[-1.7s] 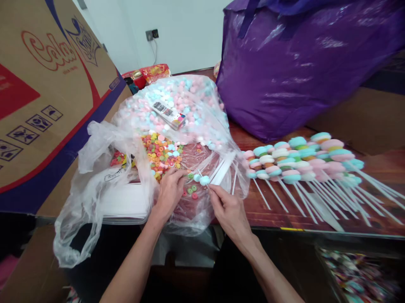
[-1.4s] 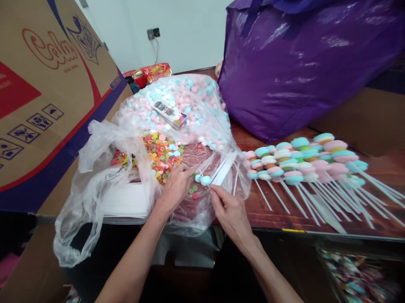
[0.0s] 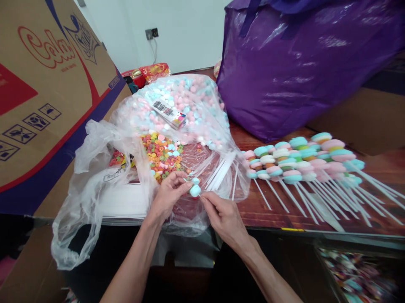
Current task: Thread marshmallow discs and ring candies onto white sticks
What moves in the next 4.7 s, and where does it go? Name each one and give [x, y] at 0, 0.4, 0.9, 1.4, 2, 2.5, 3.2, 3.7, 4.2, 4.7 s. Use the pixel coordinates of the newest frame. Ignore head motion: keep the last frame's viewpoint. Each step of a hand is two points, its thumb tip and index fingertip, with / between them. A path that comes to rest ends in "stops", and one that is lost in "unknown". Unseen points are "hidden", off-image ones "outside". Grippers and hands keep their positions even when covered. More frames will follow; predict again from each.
white stick with blue marshmallow disc: [195, 191] [213, 184] [215, 185] [215, 184] [215, 184] [214, 184] [215, 184] [213, 186] [209, 187] [211, 188]
green ring candy: [191, 184] [210, 178] [211, 179] [211, 177] [210, 177] [210, 177] [211, 177] [209, 179] [204, 181] [207, 182]
blue marshmallow disc: [196, 181] [195, 178] hidden hidden [192, 170] [188, 167] hidden hidden hidden hidden
left hand: [194, 182]/[188, 178] [196, 181]/[201, 179] [177, 153]/[182, 149] [191, 148]/[194, 148] [195, 172]/[200, 173] [193, 169]/[195, 163] [197, 175]/[204, 171] [196, 169]/[200, 169] [197, 170]/[199, 166] [203, 177]/[207, 172]
right hand: [204, 199]/[199, 207] [219, 194]/[213, 197] [219, 193]/[214, 196] [220, 193]/[215, 197] [220, 193]/[215, 197] [219, 193]/[215, 196] [219, 193]/[215, 196] [218, 194]/[214, 197] [215, 195]/[210, 201] [216, 194]/[215, 204]

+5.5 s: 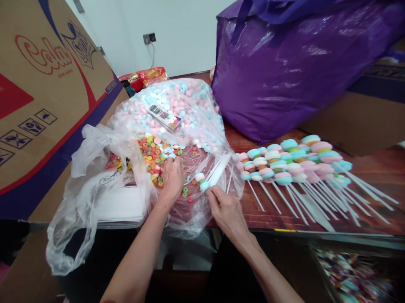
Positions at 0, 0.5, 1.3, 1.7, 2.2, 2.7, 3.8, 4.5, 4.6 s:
white stick with blue marshmallow disc: [205, 186] [204, 189] [200, 185] [200, 186] [199, 186] [197, 191] [211, 187] stops
green ring candy: [202, 181] [202, 184] [196, 180] [196, 181] [195, 181] [193, 186] [209, 183] stops
pink and white marshmallow disc: [199, 177] [199, 179] [193, 175] [193, 176] [192, 177] [190, 181] [206, 178] stops
green ring candy: hidden hidden [186, 167] [187, 170] [189, 172] [188, 177] [204, 173] stops
left hand: [179, 167]/[184, 167] [179, 164]/[183, 158] [187, 168]/[187, 163] [189, 171]/[187, 167] [189, 172]/[187, 168] [189, 173]/[186, 171] [183, 158]/[189, 161] [188, 175]/[193, 178] [186, 174]/[191, 174]
right hand: [209, 192]/[206, 199] [208, 195]/[206, 201] [207, 195]/[201, 191] [207, 196]/[200, 191] [207, 196]/[200, 194] [206, 199]/[202, 206] [216, 194]/[212, 201] stops

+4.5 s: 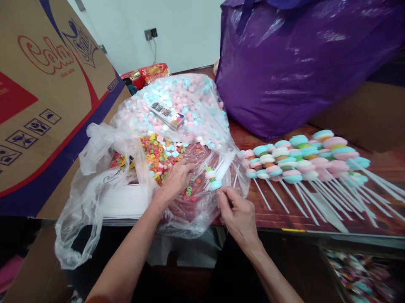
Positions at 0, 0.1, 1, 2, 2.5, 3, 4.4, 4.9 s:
left hand: [191, 173]/[197, 176] [189, 171]/[194, 172] [186, 177]/[191, 178] [137, 172]/[143, 169] [178, 184]/[184, 185] [114, 160]/[115, 155] [186, 145]/[191, 145] [199, 142]/[204, 138]

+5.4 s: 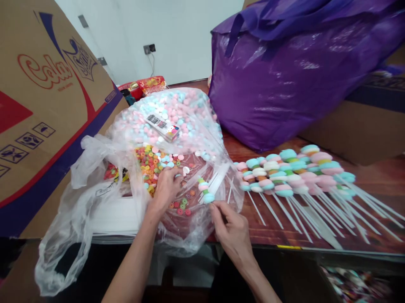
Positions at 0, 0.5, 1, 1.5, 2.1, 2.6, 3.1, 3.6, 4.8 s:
white stick with blue marshmallow disc: [208, 198] [208, 198] [208, 199] [205, 201] [201, 203] [201, 204] [203, 204] [208, 203] hidden
green ring candy: [206, 192] [206, 192] [205, 193] [202, 195] [198, 197] [198, 198] [199, 199] hidden hidden
pink and white marshmallow disc: [203, 186] [203, 186] [203, 187] [200, 189] [194, 192] [195, 193] [196, 194] [204, 195] hidden
green ring candy: [201, 180] [201, 181] [201, 181] [197, 183] [191, 186] [192, 187] [194, 189] hidden hidden
white marshmallow disc: [186, 170] [186, 170] [187, 167] [190, 177] [185, 179] [186, 181] [192, 185] [204, 189] hidden
left hand: [180, 176]/[185, 176] [185, 169]/[191, 164] [186, 169]/[190, 163] [193, 178]/[194, 171] [191, 181]/[188, 172] [188, 183]/[189, 175] [189, 187]/[194, 181] [199, 190]/[204, 186] [173, 173]/[178, 171]
right hand: [213, 207]/[209, 212] [212, 206]/[209, 211] [212, 207]/[208, 212] [209, 209]/[206, 214] [206, 211]/[202, 215] [205, 210]/[205, 220] [207, 210]/[208, 221] [211, 207]/[212, 219] [218, 189]/[218, 186]

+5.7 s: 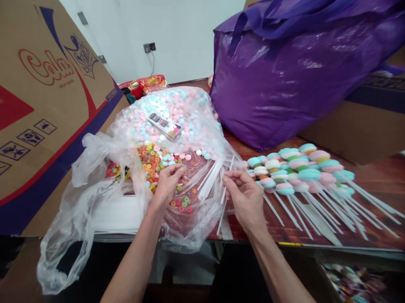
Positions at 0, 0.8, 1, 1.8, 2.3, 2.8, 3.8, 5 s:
white stick: [227, 178] [205, 189] [204, 190] [204, 191] [205, 191] [203, 190] [201, 193] [204, 193]
pink marshmallow disc: [188, 157] [188, 157] [188, 157] [187, 171] [186, 171] [185, 171] [192, 180] [197, 183]
left hand: [186, 168]/[186, 168] [180, 158]/[185, 157] [183, 158]/[187, 154] [185, 168]/[186, 173] [186, 171]/[188, 173] [189, 173]/[187, 170] [192, 182]/[197, 175] [181, 162]/[185, 163]
right hand: [224, 177]/[225, 177] [208, 198]/[202, 196] [208, 199]/[202, 196] [207, 198]/[201, 196] [207, 199]/[201, 196] [206, 197]/[199, 189] stops

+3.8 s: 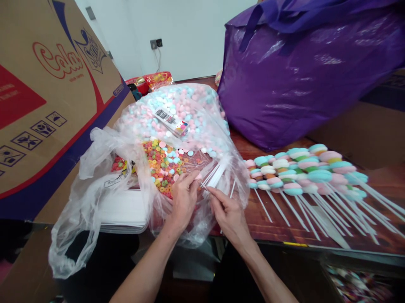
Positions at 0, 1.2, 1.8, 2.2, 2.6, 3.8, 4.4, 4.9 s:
pink marshmallow disc: [198, 177] [202, 180] [202, 179] [200, 182] [208, 186] [208, 181] stops
orange ring candy: hidden hidden [196, 169] [195, 175] [205, 181] [204, 176] stops
left hand: [197, 179]/[202, 172] [186, 159]/[189, 160] [201, 168]/[200, 167] [199, 172]/[197, 173] [209, 180]/[202, 183] [185, 151]/[188, 151] [189, 151]/[188, 153] [194, 156]/[195, 155]
right hand: [211, 196]/[202, 188] [211, 195]/[203, 188] [211, 195]/[202, 187] [210, 196]/[202, 191] [213, 195]/[208, 200] [214, 193]/[210, 199] [213, 193]/[209, 200] [214, 193]/[209, 196]

